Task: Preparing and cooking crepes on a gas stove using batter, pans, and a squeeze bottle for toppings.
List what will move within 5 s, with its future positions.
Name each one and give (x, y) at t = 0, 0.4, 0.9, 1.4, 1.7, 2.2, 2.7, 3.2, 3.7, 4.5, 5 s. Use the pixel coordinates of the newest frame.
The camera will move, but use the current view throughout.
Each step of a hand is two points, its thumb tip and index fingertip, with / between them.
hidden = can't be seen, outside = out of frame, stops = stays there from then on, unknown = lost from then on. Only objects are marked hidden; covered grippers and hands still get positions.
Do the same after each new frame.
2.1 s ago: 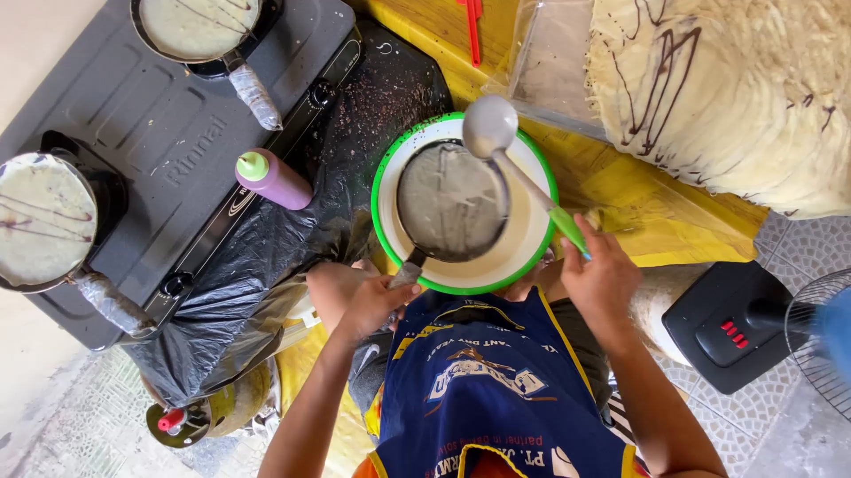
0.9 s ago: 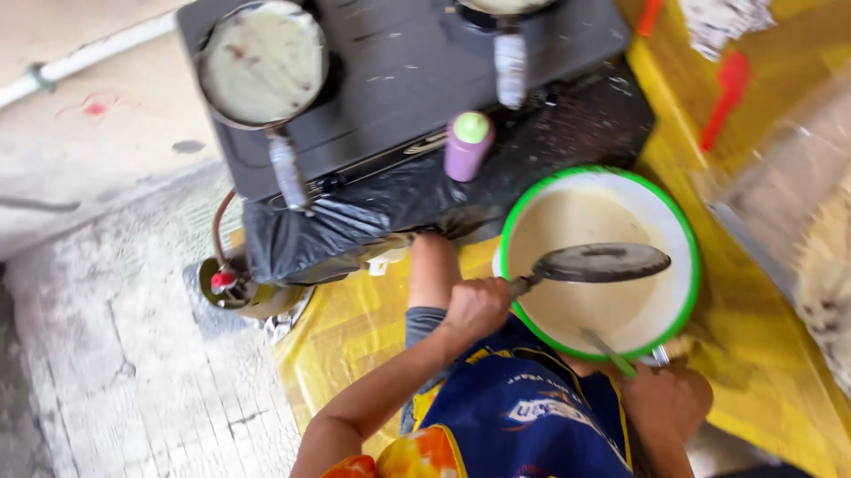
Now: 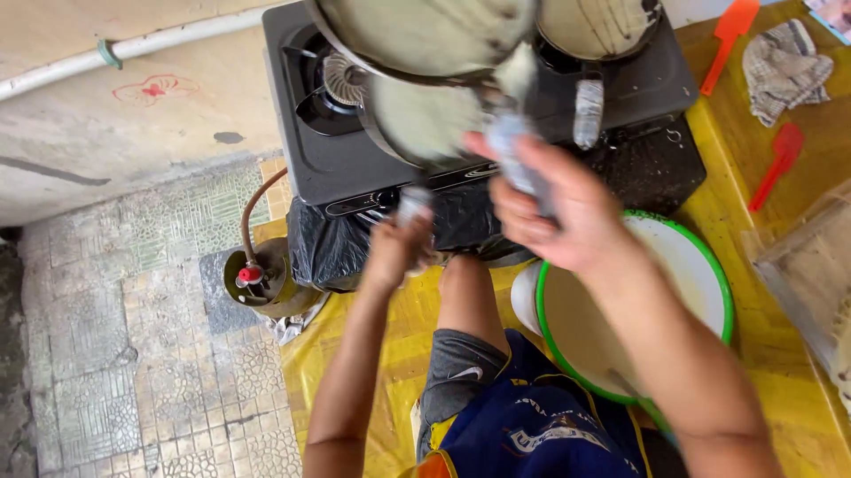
small black frying pan with wrapped handle: (428, 117) (338, 72) (330, 71) stops
small black frying pan with wrapped handle: (423, 27) (679, 222) outside outside outside (581, 161) (366, 202) (584, 281) (645, 315) (351, 194) (553, 235)
purple squeeze bottle with green cap: (529, 180) (529, 180) (529, 180) (529, 180) (529, 180) (523, 177) (517, 174) (656, 374) (741, 390) (508, 182) (502, 179)
crepe with chocolate stripes: (423, 24) (679, 222) outside outside outside stops
left hand: (425, 212)/(426, 229) (343, 156)/(335, 171) (308, 140)/(339, 155) (380, 262)/(379, 289) (453, 274)/(446, 302) (641, 354)/(631, 319) (409, 330)/(402, 336) (527, 364)/(510, 376) (574, 388)/(554, 391) (411, 319)/(412, 331) (503, 346)/(488, 352)
right hand: (523, 141)/(466, 143) (702, 391)/(662, 345) outside/(776, 435) outside outside (576, 340)/(630, 302) (484, 190)/(528, 156) (611, 375)/(637, 338) (709, 386)/(741, 358) (484, 202)/(522, 164) (609, 387)/(621, 369)

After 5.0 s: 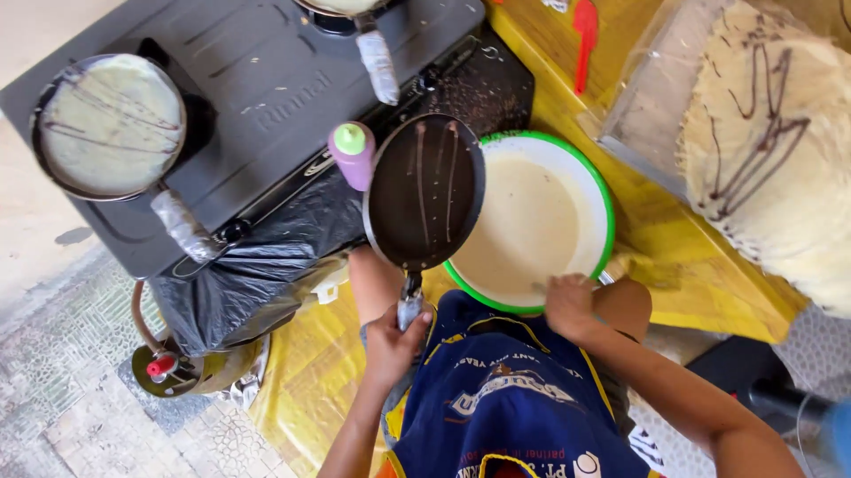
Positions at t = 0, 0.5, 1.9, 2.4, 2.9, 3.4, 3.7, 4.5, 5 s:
small black frying pan with wrapped handle: (424, 191) (498, 201) (517, 152) (556, 230) (584, 221) (534, 202) (569, 221) (544, 212) (501, 205)
metal ladle with green handle: hidden (599, 253) (587, 222) (591, 227) (624, 224) (638, 237) (582, 281) (574, 291) (586, 299)
left hand: (424, 316)/(414, 328) (451, 281)/(424, 291) (497, 261)/(494, 276) (514, 283)/(494, 299) (520, 307)/(505, 315) (485, 292)/(453, 295) (484, 285)/(457, 297) (462, 275)/(453, 276) (472, 283)/(453, 293)
right hand: (549, 298)/(553, 277) (649, 278)/(650, 286) (673, 288)/(666, 261) (640, 284)/(646, 256) (679, 295)/(688, 267) (676, 306)/(689, 284) (619, 315)/(610, 297) (587, 300)/(586, 292) (397, 69)/(410, 72)

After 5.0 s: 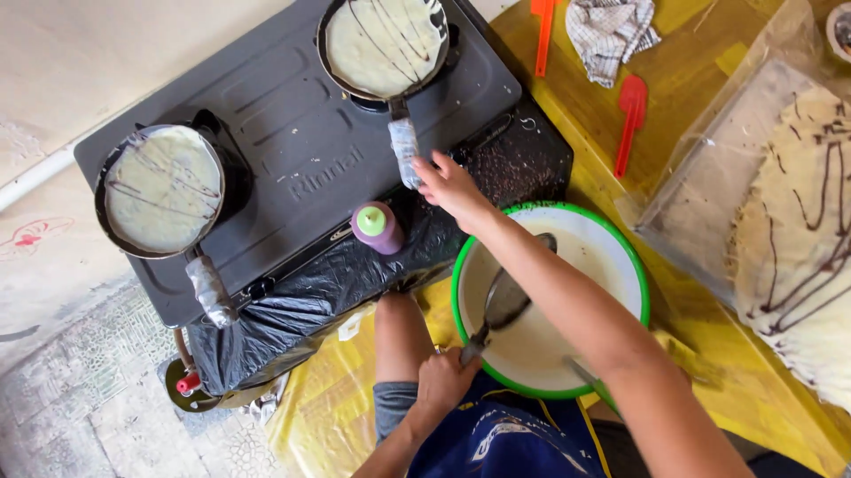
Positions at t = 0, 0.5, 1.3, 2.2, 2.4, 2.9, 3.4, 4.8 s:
small black frying pan with wrapped handle: (516, 285) (454, 99) (376, 59) stops
small black frying pan with wrapped handle: (383, 45) (530, 8) outside (565, 152) (382, 233) (268, 304) (500, 317) (389, 221)
purple squeeze bottle with green cap: (379, 228) (379, 228) (379, 228) (379, 228) (382, 227) (389, 225) (551, 308) hidden
crepe with chocolate stripes: (383, 44) (532, 6) hidden (804, 278) stops
left hand: (479, 360)/(459, 366) (456, 207)/(459, 227) (488, 290)/(521, 325) (574, 369)/(548, 302) (486, 368)/(472, 364) (338, 412)/(334, 432) (474, 409)/(464, 413) (403, 380)/(406, 380)
right hand: (417, 160)/(435, 151) (591, 135)/(546, 120) outside (591, 310)/(580, 318) (481, 332)/(456, 362) (363, 242)/(401, 209) (543, 345)/(563, 290) (612, 139)/(640, 118)

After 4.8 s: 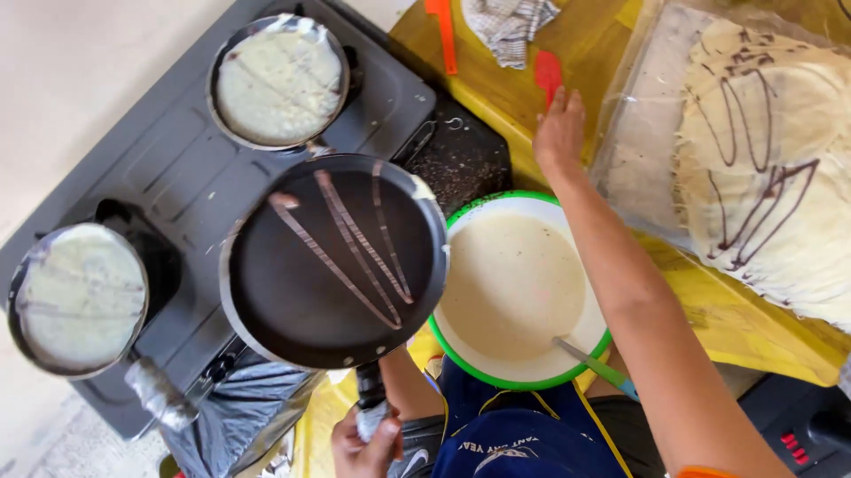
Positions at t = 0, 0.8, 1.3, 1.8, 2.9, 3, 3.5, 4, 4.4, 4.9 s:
small black frying pan with wrapped handle: (335, 260) outside outside (523, 289) (483, 323) (482, 315) (529, 324) (497, 302) (493, 258) (568, 340)
metal ladle with green handle: (594, 365) (594, 365) (594, 365) (594, 365) (594, 322) (620, 321) (615, 354) (631, 325) (632, 377) (632, 337)
red spatula: (549, 85) outside outside (630, 287) (560, 108) stops
left hand: (393, 420)/(398, 417) outside outside (474, 409)/(463, 432) (455, 394)/(444, 413) (454, 386)/(439, 398) (477, 363)/(466, 382) (451, 361)/(456, 383) (495, 360)/(495, 367) (509, 358)/(494, 378)
right hand: (543, 113)/(563, 87) outside outside (636, 321)/(631, 285) (633, 333)/(626, 340) (657, 336)/(654, 334) (680, 393)/(680, 366) (705, 364)/(684, 340) (736, 428)/(702, 398) (686, 385)/(685, 357)

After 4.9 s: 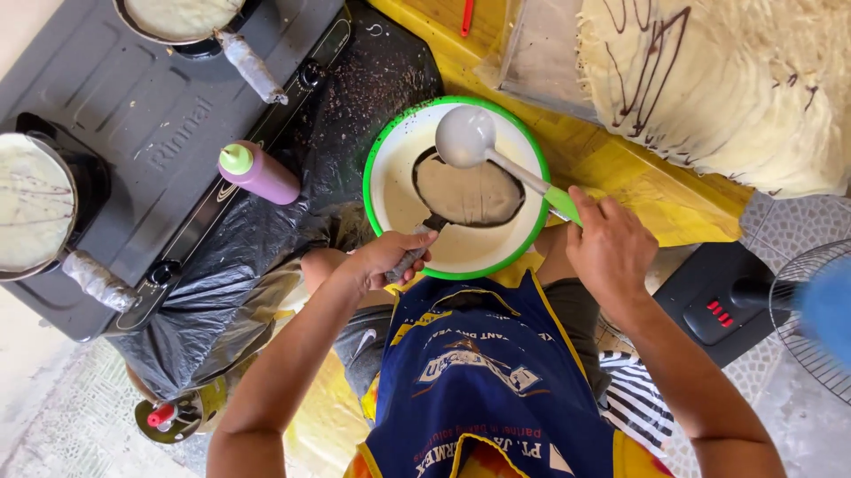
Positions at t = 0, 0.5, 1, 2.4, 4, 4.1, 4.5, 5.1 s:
small black frying pan with wrapped handle: (27, 206) (27, 206) (27, 206) (27, 206) outside outside outside (178, 218)
small black frying pan with wrapped handle: (468, 187) (491, 179) (498, 181) (421, 188) (26, 210) stops
metal ladle with green handle: (521, 174) (567, 157) (575, 155) hidden (523, 265) stops
purple squeeze bottle with green cap: (261, 174) (261, 174) (261, 174) (261, 174) (261, 174) (261, 174) (261, 174) (278, 170)
crepe with chocolate stripes: (27, 206) (27, 206) (27, 206) (27, 206) outside outside (646, 80) (646, 80)
left hand: (434, 234)/(426, 258) (448, 270)/(440, 285) (444, 272)/(440, 288) (338, 288)/(334, 287) unknown
right hand: (580, 223)/(574, 194) (619, 226)/(619, 196) (624, 220)/(630, 187) (301, 282)/(298, 266) (674, 108)/(685, 82) (708, 93)/(731, 48) (729, 65)/(755, 9) (330, 232)/(332, 275)

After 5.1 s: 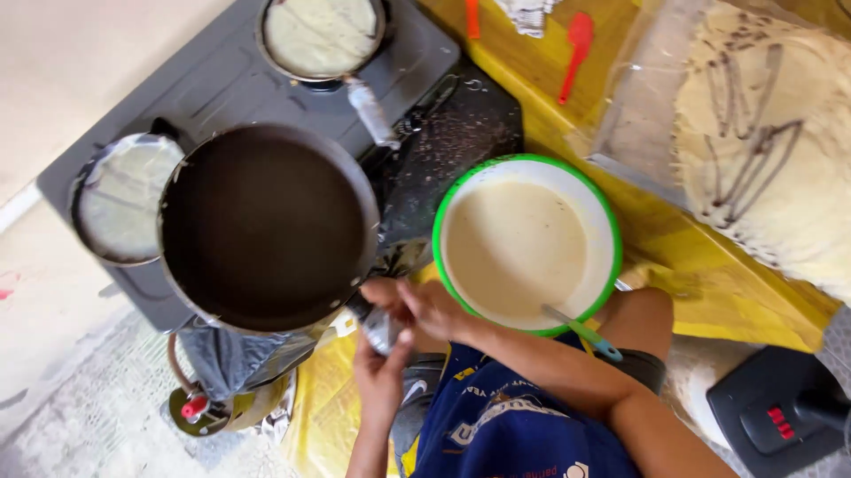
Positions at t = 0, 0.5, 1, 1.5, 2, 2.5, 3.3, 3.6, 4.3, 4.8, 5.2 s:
small black frying pan with wrapped handle: (269, 228) (278, 261) (514, 257) (511, 244) (201, 274) (368, 231) (494, 216) (503, 218) (491, 202) (544, 221) (555, 240)
metal ladle with green handle: (578, 331) (578, 331) (578, 331) (578, 331) hidden hidden (629, 281) (597, 268) (592, 231) (592, 243) (610, 241)
purple squeeze bottle with green cap: (368, 201) (383, 199) (559, 245) (608, 273) (389, 203) (373, 203) (348, 204) stops
left hand: (405, 338)/(395, 321) (340, 373)/(349, 393) (487, 347)/(479, 363) (483, 337)/(473, 355) (319, 380)/(325, 386) (393, 361)/(386, 380) (449, 288)/(422, 304) (467, 282)/(455, 304) (474, 297)/(482, 314) (497, 270)/(494, 298) (504, 305)/(486, 320)
right hand: (406, 266)/(398, 308) (365, 219)/(396, 175) (564, 287)/(570, 241) (581, 294)/(605, 250) (379, 230)/(399, 178) (514, 283)/(509, 261) (687, 316)/(687, 294) (654, 310)/(652, 283) (665, 287)/(653, 260) (645, 301)/(645, 272) (640, 294)/(648, 271)

